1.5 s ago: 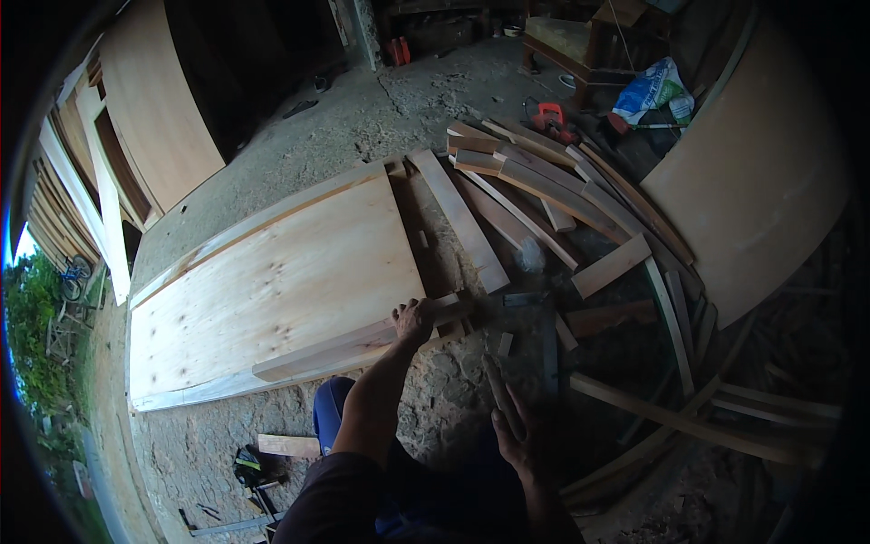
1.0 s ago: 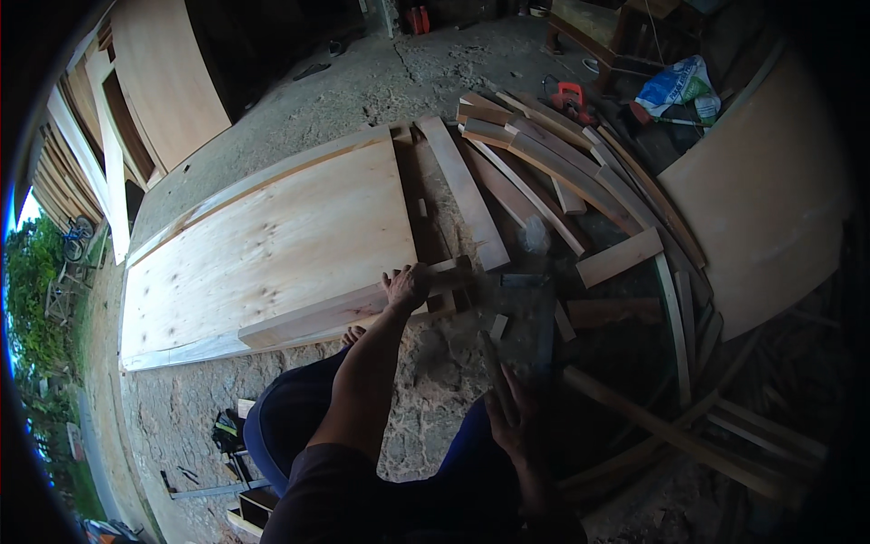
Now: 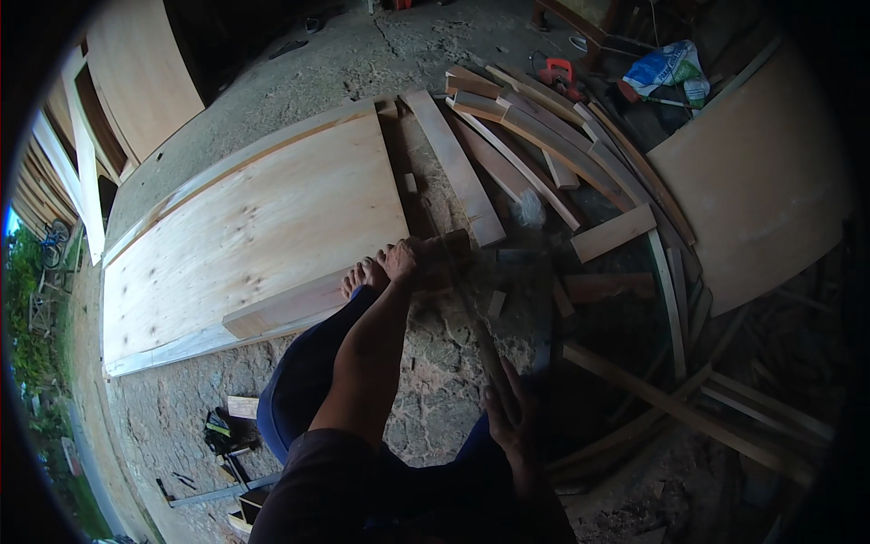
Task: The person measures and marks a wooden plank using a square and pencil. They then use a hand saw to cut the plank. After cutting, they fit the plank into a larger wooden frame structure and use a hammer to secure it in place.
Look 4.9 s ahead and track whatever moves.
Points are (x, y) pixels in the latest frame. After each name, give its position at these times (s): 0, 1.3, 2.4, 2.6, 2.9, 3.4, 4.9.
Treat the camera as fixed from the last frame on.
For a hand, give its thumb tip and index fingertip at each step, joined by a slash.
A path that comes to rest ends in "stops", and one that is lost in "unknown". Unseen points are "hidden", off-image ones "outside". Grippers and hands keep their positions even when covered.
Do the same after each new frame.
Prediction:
hand saw: (477, 326) (444, 262) (447, 229) (479, 328) (450, 228) (441, 224) (452, 242)
left hand: (412, 249)/(412, 247) (403, 248)/(404, 236) (427, 258)/(424, 244) (419, 259)/(417, 248) (420, 255)/(422, 241) (415, 255)/(416, 241) (424, 257)/(424, 243)
right hand: (489, 394)/(503, 361) (462, 326)/(478, 292) (461, 285)/(474, 255) (496, 392)/(504, 361) (459, 287)/(474, 258) (453, 282)/(464, 255) (465, 303)/(476, 274)

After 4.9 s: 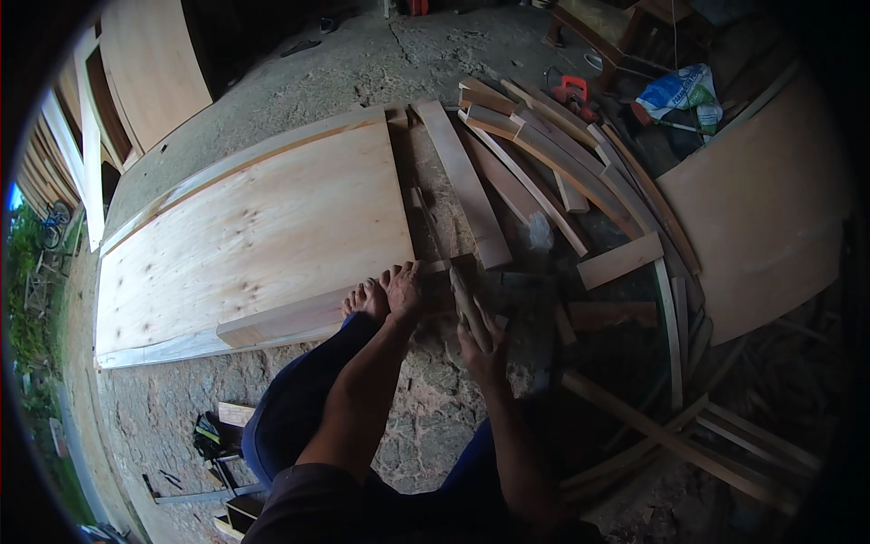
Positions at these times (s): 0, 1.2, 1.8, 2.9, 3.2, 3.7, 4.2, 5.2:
hand saw: (450, 267) (454, 313) (477, 374) (478, 375) (450, 284) (442, 276) (449, 276) (451, 290)
right hand: (460, 330)/(473, 301) (469, 374)/(476, 342) (493, 449)/(498, 420) (490, 459)/(501, 429) (458, 341)/(466, 309) (451, 338)/(459, 306) (459, 341)/(464, 310) (461, 350)/(467, 315)

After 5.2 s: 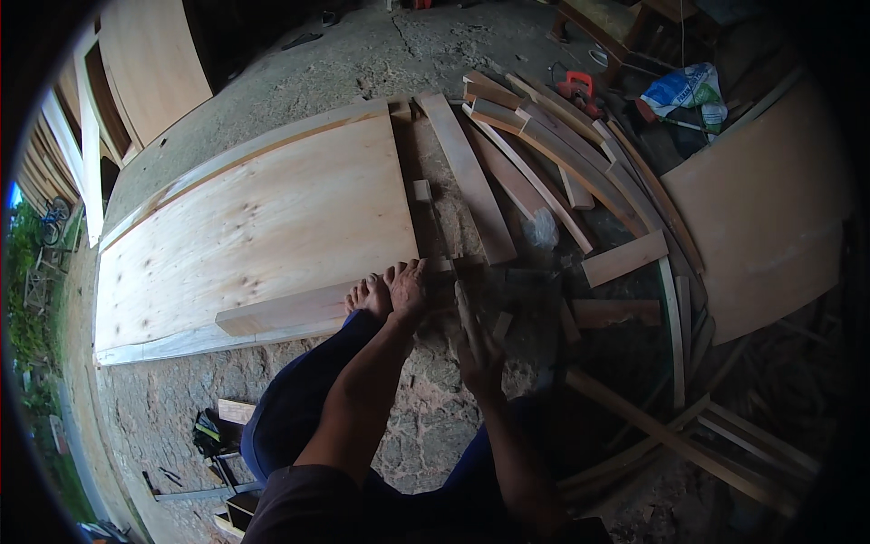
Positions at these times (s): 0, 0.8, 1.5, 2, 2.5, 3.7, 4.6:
hand saw: (458, 284) (479, 381) (461, 296) (458, 295) (466, 313) (467, 351) (455, 315)
right hand: (467, 346)/(474, 311) (493, 467)/(503, 435) (470, 353)/(477, 319) (464, 355)/(471, 321) (472, 377)/(483, 343) (475, 412)/(485, 379) (458, 379)/(470, 341)

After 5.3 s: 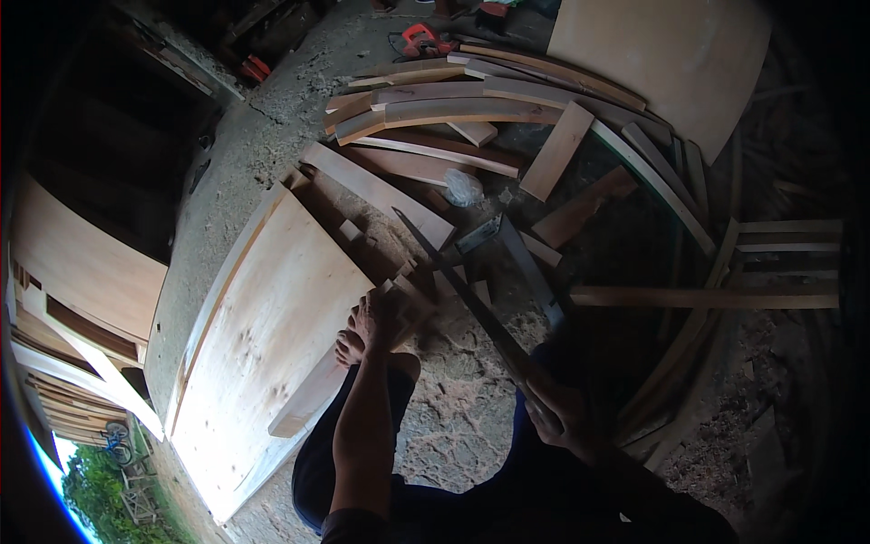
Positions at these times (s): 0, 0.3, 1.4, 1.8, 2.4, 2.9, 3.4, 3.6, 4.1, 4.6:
wooden plank with reddish knot: (336, 364) (338, 364) (339, 374) (342, 372) (345, 375) (342, 377) (342, 382) (349, 380) (341, 390) (346, 375)
hand saw: (483, 313) (569, 225) (562, 205) (539, 199) stops
small square wood offcut: (450, 280) (450, 280) (450, 280) (450, 280) (450, 280) (440, 277) (366, 232) (332, 208) (342, 214) outside
short narrow wood block: (540, 249) (540, 249) (528, 235) (512, 232) (499, 259) (483, 271) stops
left hand: (395, 305)/(379, 295) (397, 309)/(387, 294) (341, 350)/(337, 346) (343, 351)/(340, 348) (344, 351)/(341, 349) (348, 351)/(344, 348) (356, 352)/(351, 349) (362, 353)/(355, 348) (356, 352)/(356, 356) (367, 345)/(359, 345)
right hand: (530, 405)/(528, 381) (559, 321)/(551, 303) (542, 255)/(542, 232) (518, 247)/(526, 228) (502, 278)/(513, 247) (469, 294)/(451, 264) (393, 240)/(376, 214) (359, 216)/(346, 190) (358, 218)/(377, 199) (241, 435)/(222, 412)

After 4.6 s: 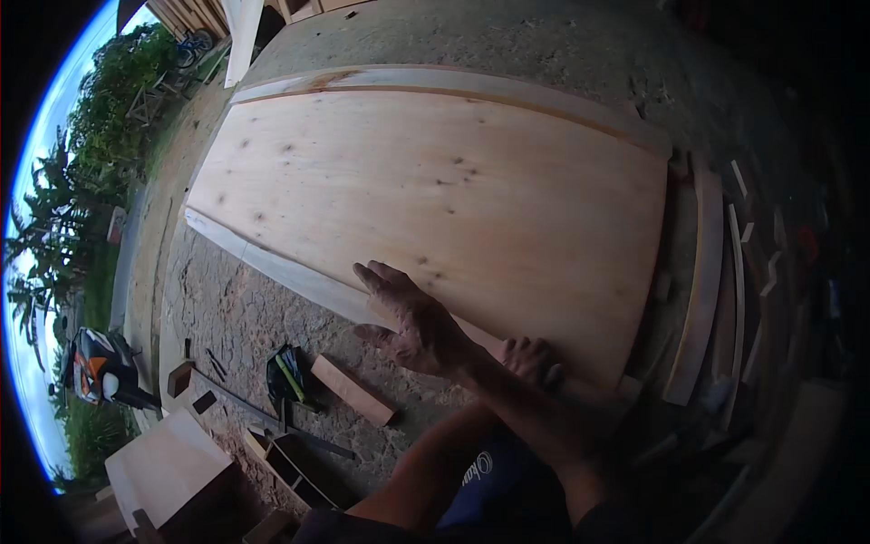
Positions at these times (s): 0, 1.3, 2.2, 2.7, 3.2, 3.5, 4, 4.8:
wooden plank with reddish knot: (498, 354) (504, 373) (676, 391) (643, 394) (639, 382) (639, 376) (650, 406) (633, 273)
left hand: (549, 372)/(543, 356) (544, 365)/(544, 347) (606, 425)/(636, 389) (654, 433)/(663, 403) (643, 367)/(643, 363) (591, 363)/(586, 338) (619, 407)/(678, 375) (526, 346)/(522, 303)
right hand: (361, 333)/(365, 267) (568, 395)/(582, 367) (635, 507)/(607, 467) (622, 489)/(666, 460) (604, 477)/(601, 474) (613, 446)/(609, 436) (676, 452)/(721, 435) (631, 319)/(650, 314)

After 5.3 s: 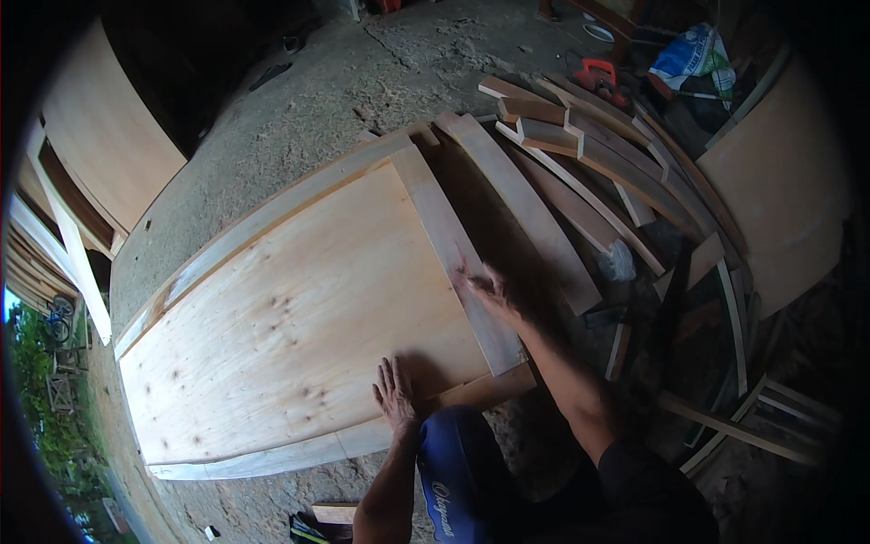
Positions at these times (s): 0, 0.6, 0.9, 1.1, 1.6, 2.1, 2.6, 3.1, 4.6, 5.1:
wooden plank with reddish knot: (455, 257) (460, 265) (457, 265) (454, 267) (456, 264) (444, 260) (448, 254) (446, 259) (445, 263) (442, 271)
left hand: (421, 383)/(395, 359) (418, 374)/(401, 359) (449, 373)/(434, 354) (481, 373)/(461, 336) (486, 370)/(463, 340) (480, 380)/(465, 345) (481, 379)/(468, 345) (480, 375)/(464, 341) (481, 371)/(463, 358) (473, 377)/(461, 369)
right hand: (473, 284)/(484, 266) (518, 364)/(522, 334) (513, 359)/(513, 333) (516, 353)/(513, 330) (506, 334)/(508, 301) (478, 326)/(488, 303) (482, 322)/(493, 301) (485, 316)/(492, 299) (511, 357)/(520, 328) (508, 357)/(511, 370)

